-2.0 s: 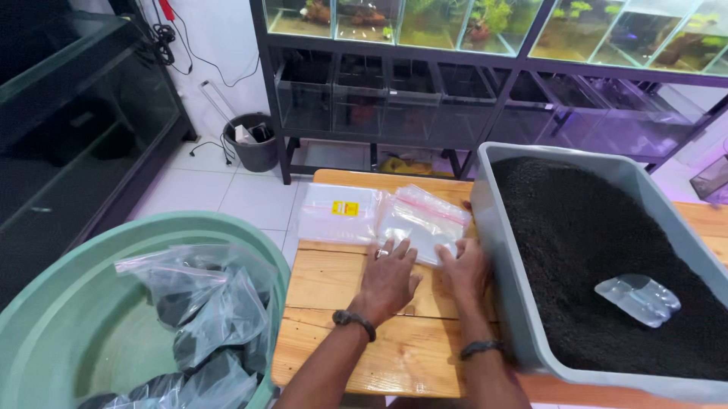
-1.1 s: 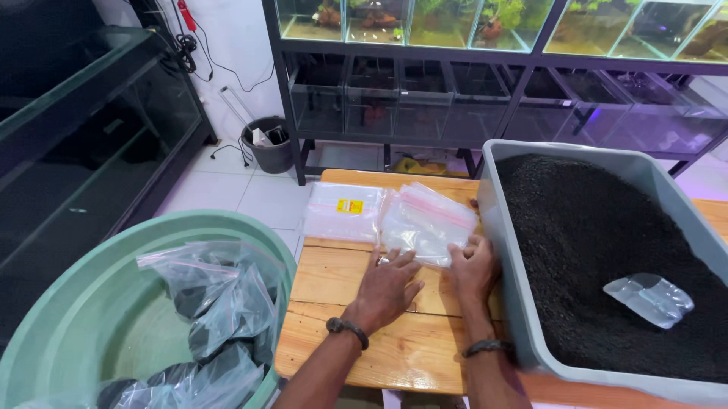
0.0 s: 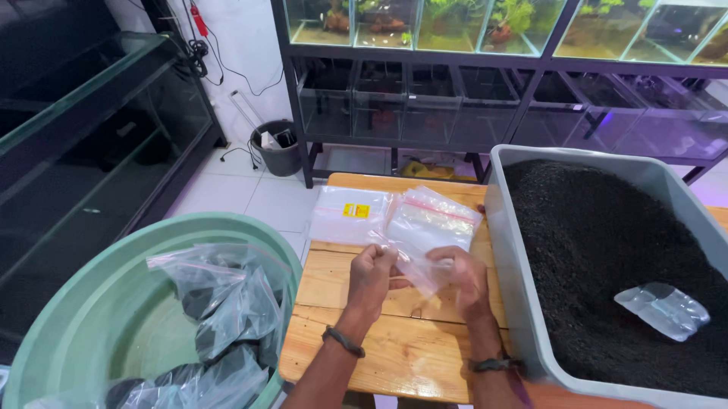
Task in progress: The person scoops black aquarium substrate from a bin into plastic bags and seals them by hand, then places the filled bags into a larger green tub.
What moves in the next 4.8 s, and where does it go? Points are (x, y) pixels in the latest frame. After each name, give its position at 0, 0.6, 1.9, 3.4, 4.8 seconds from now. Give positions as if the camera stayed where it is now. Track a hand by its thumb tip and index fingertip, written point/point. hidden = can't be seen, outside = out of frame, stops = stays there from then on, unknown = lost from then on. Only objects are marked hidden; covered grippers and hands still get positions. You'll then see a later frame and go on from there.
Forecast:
clear zip bag with red seal: (414, 259) (332, 215) (358, 273) (460, 288) (518, 289)
clear plastic scoop: (662, 310) (662, 310) (662, 310) (662, 310) (628, 271)
left hand: (396, 252)/(394, 259) (361, 227)/(363, 225) (415, 262)/(403, 273) (442, 264)/(431, 266) (514, 271)/(501, 265)
right hand: (459, 261)/(429, 260) (442, 245)/(438, 242) (412, 267)/(406, 265) (515, 286)/(485, 241) (651, 294)/(632, 256)

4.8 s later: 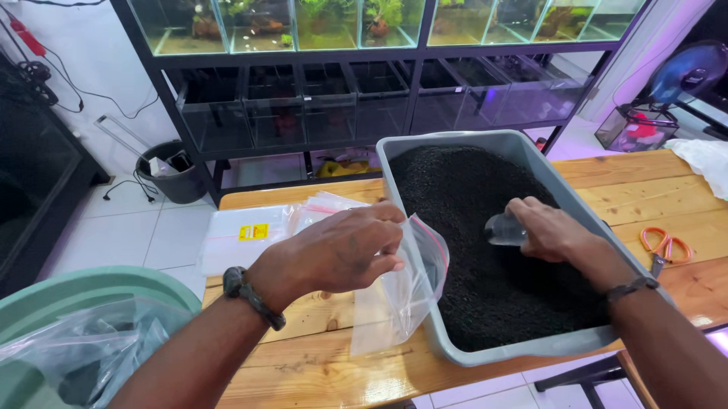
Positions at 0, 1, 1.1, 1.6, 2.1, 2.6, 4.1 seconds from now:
clear zip bag with red seal: (396, 284) (468, 221) (465, 222) (470, 227) (464, 207) (463, 192) (464, 211)
clear plastic scoop: (510, 231) (580, 187) (596, 185) (532, 183) (569, 175) (531, 162) (522, 158)
left hand: (398, 263)/(387, 259) (503, 181)/(485, 166) (499, 187)/(477, 178) (500, 193)/(490, 195) (477, 170)/(463, 177) (462, 152)/(459, 161) (481, 171)/(480, 174)
right hand: (528, 247)/(510, 217) (567, 220)/(563, 172) (587, 209)/(585, 159) (562, 202)/(525, 163) (585, 205)/(580, 154) (549, 177)/(538, 151) (552, 171)/(521, 141)

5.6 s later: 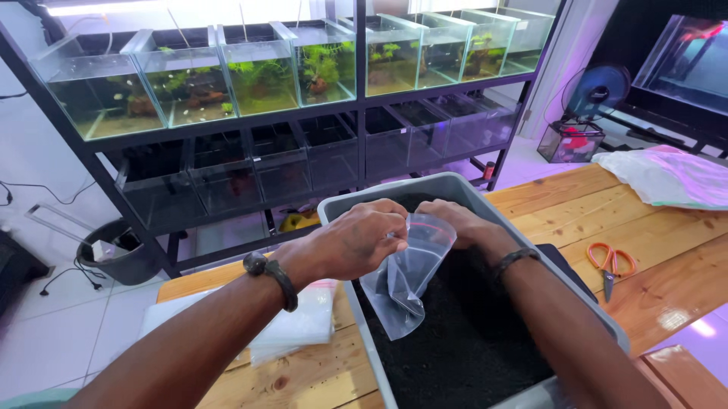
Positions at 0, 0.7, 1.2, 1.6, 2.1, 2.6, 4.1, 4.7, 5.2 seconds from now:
clear plastic scoop: hidden (451, 201) (455, 183) (462, 210) (460, 202) (458, 191) hidden (452, 195) (433, 208)
right hand: (425, 238)/(415, 223) (477, 216)/(443, 182) (491, 193)/(461, 166) (478, 213)/(461, 202) (423, 243)/(414, 217) (472, 222)/(455, 177) (405, 238)/(390, 217) (458, 224)/(445, 181) (459, 208)/(425, 202)

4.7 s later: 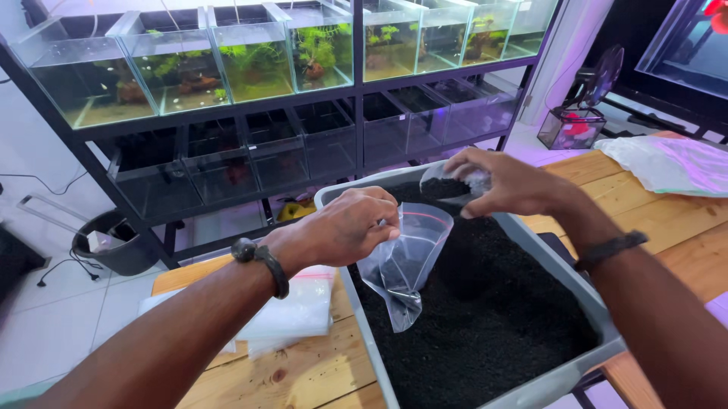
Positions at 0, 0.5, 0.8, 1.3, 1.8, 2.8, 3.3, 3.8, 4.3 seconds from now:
clear plastic scoop: (453, 183) (433, 196) (459, 176) (459, 180) (459, 185) (475, 194) (470, 191) (463, 188) (434, 209)
right hand: (459, 213)/(445, 168) (460, 195)/(424, 190) (489, 186)/(461, 156) (432, 232)/(417, 211) (461, 219)/(456, 174) (509, 202)/(473, 179) (433, 237)/(428, 226) (469, 223)/(459, 178) (469, 205)/(424, 195)

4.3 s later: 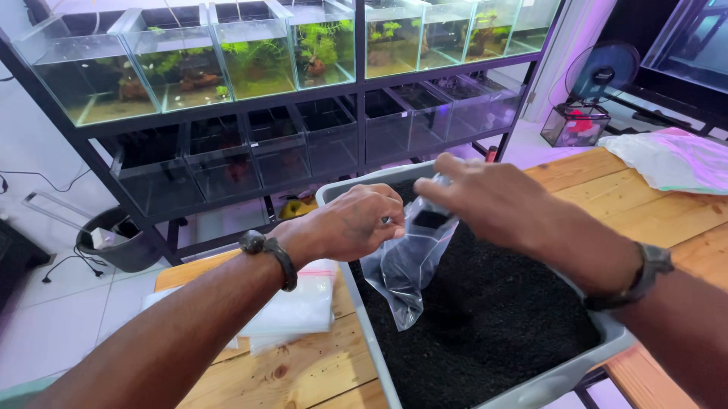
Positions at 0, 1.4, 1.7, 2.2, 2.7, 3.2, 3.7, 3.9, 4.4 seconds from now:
clear plastic scoop: (435, 204) (442, 188) (468, 181) (433, 191) (454, 210) (431, 197) (459, 183) (434, 203) (476, 197)
right hand: (469, 201)/(424, 190) (448, 214)/(440, 179) (473, 211)/(458, 162) (467, 194)/(424, 184) (473, 218)/(456, 203) (437, 224)/(431, 193) (485, 202)/(451, 161) (469, 199)/(423, 191) (503, 211)/(478, 183)

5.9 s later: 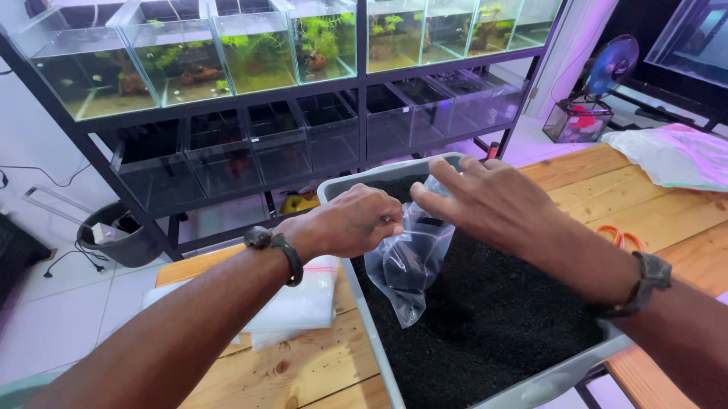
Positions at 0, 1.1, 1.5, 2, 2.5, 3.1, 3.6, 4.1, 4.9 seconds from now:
clear zip bag with red seal: (408, 260) (404, 265) (428, 237) (441, 206) (368, 238) (232, 390) (230, 400) (239, 403) (239, 403)
clear plastic scoop: (432, 198) (482, 306) stops
left hand: (401, 230)/(396, 232) (420, 213)/(398, 205) (401, 161)/(401, 167) (395, 132)/(416, 131) (281, 144)/(298, 156) (193, 352)/(210, 338) (180, 378)/(196, 358) outside/(227, 392) outside/(154, 389)
right hand: (455, 198)/(419, 189) (429, 257)/(427, 257) (479, 214)/(477, 215) (510, 167)/(512, 170) (453, 155)/(449, 152) (306, 329)/(304, 334) (326, 350)/(297, 313) (347, 387)/(341, 318) (521, 285)/(458, 255)

